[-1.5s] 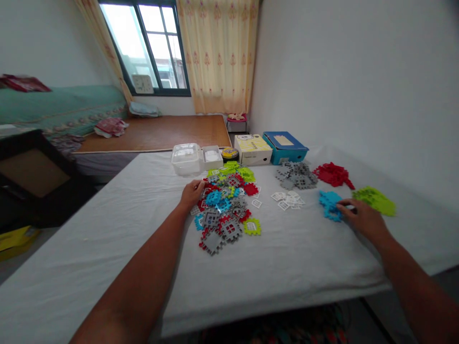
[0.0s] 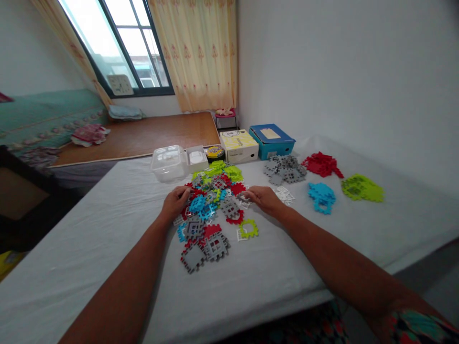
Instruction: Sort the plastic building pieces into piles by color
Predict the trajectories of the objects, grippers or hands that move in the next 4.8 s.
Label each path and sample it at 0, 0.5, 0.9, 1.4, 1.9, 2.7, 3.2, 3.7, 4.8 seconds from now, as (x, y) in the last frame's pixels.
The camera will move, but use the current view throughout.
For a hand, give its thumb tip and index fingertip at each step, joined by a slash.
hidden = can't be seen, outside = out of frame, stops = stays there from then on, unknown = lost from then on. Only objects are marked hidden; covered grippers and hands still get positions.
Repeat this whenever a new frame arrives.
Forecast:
gray square building piece: (244, 199) (290, 166) hidden hidden hidden hidden hidden hidden hidden
gray square building piece: (229, 207) (229, 207) (229, 207) (239, 202) (272, 171) hidden hidden hidden hidden
red square frame piece: (235, 217) (235, 217) (235, 217) (235, 217) (235, 217) (234, 218) (246, 193) (274, 166) (323, 159)
right hand: (245, 193)/(247, 200) (289, 167)/(293, 156) (246, 198)/(242, 191) (237, 199)/(232, 198) (272, 174)/(268, 171) (237, 229)/(231, 213) (249, 193)/(248, 194) (277, 165)/(273, 160) (322, 151)/(325, 147)

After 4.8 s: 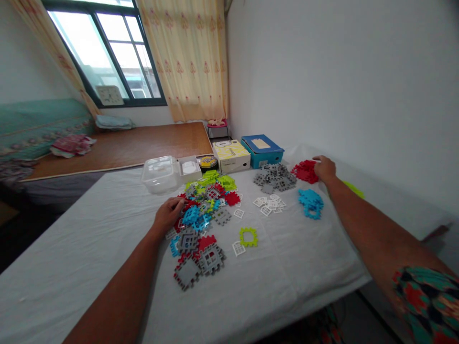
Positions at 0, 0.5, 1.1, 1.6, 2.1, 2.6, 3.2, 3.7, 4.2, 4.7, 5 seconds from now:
solid red square piece: (232, 199) (231, 200) (286, 174) (314, 167) hidden hidden hidden hidden hidden hidden hidden
red toothed building piece: hidden hidden hidden hidden hidden (233, 197) (248, 194) (318, 165) hidden hidden hidden
red open frame piece: hidden hidden hidden hidden hidden hidden (234, 209) (234, 209) (234, 209) (233, 212) (251, 203)
right hand: (310, 160)/(312, 155) (233, 208)/(229, 201) (288, 168)/(287, 167) (314, 165)/(316, 159) (225, 199)/(216, 189) (231, 204)/(229, 200) (252, 192)/(253, 190) (321, 163)/(321, 163) (263, 184)/(260, 182) (240, 218)/(238, 216) (255, 201)/(254, 203)

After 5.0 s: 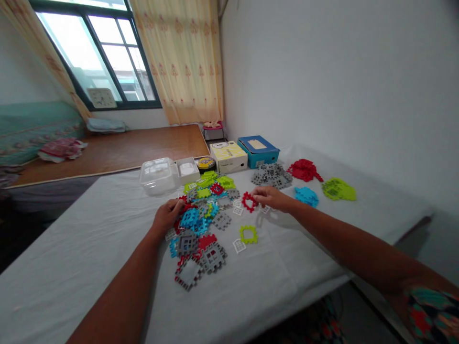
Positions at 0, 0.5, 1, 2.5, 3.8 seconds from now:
red open frame piece: (250, 202) (291, 191) (285, 189) hidden hidden
left hand: (184, 202)/(186, 207) (185, 202)/(186, 207) (184, 202)/(185, 207) (183, 202)/(187, 207) (174, 197)/(182, 202)
right hand: (253, 199)/(252, 202) (293, 174)/(294, 176) (284, 196)/(286, 188) (265, 180)/(263, 174) (214, 212)/(208, 207)

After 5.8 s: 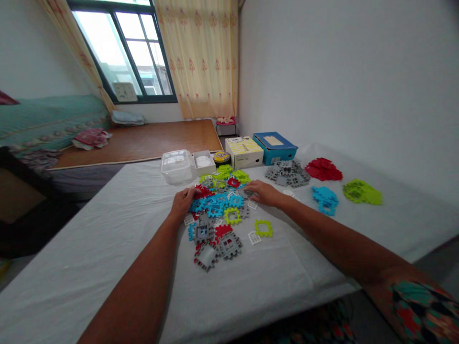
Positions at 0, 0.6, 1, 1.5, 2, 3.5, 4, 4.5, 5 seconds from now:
gray toothed building piece: (246, 192) (287, 164) hidden hidden hidden hidden hidden hidden hidden
lime green square frame piece: (264, 228) (264, 228) (264, 228) (264, 225) (318, 179) hidden hidden hidden hidden
lime green arch frame piece: (232, 216) (232, 216) (232, 216) (232, 216) (232, 216) (255, 200) (367, 193) hidden hidden
right hand: (251, 197)/(244, 193) (290, 163)/(291, 160) (275, 178)/(272, 176) (265, 223)/(260, 218) (323, 178)/(324, 177) (261, 210)/(259, 207) (365, 196)/(367, 196) (269, 198)/(265, 194) (239, 179)/(239, 172)

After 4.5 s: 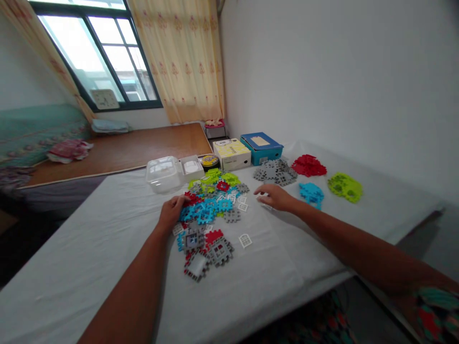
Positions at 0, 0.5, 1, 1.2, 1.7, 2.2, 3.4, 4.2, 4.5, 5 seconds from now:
lime green building piece: hidden (230, 178) (228, 181) (229, 182) (257, 177) (351, 178) hidden hidden hidden hidden
solid lime green piece: hidden hidden (233, 199) (233, 199) (233, 199) (233, 199) (233, 199) (275, 185) (345, 174) hidden
right hand: (259, 199)/(255, 195) (229, 182)/(228, 175) (235, 182)/(233, 179) (227, 188)/(229, 178) (254, 182)/(252, 175) (348, 180)/(352, 175) (236, 206)/(228, 197) (279, 183)/(279, 179) (347, 174)/(350, 173) (257, 186)/(255, 181)

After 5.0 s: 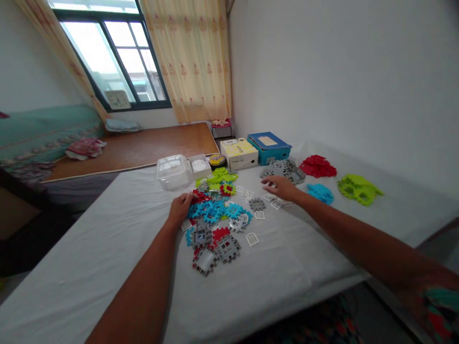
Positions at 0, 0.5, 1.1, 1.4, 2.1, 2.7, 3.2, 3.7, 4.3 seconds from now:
lime green open frame piece: (227, 189) (233, 185) (370, 177) (363, 185) hidden hidden hidden hidden hidden
red square window piece: (226, 191) (226, 191) (226, 191) (226, 191) (226, 191) (281, 166) hidden hidden hidden
right hand: (264, 185)/(262, 181) (235, 194)/(231, 187) (362, 179)/(372, 172) (357, 188)/(367, 180) (232, 197)/(225, 191) (286, 167)/(283, 165) unknown

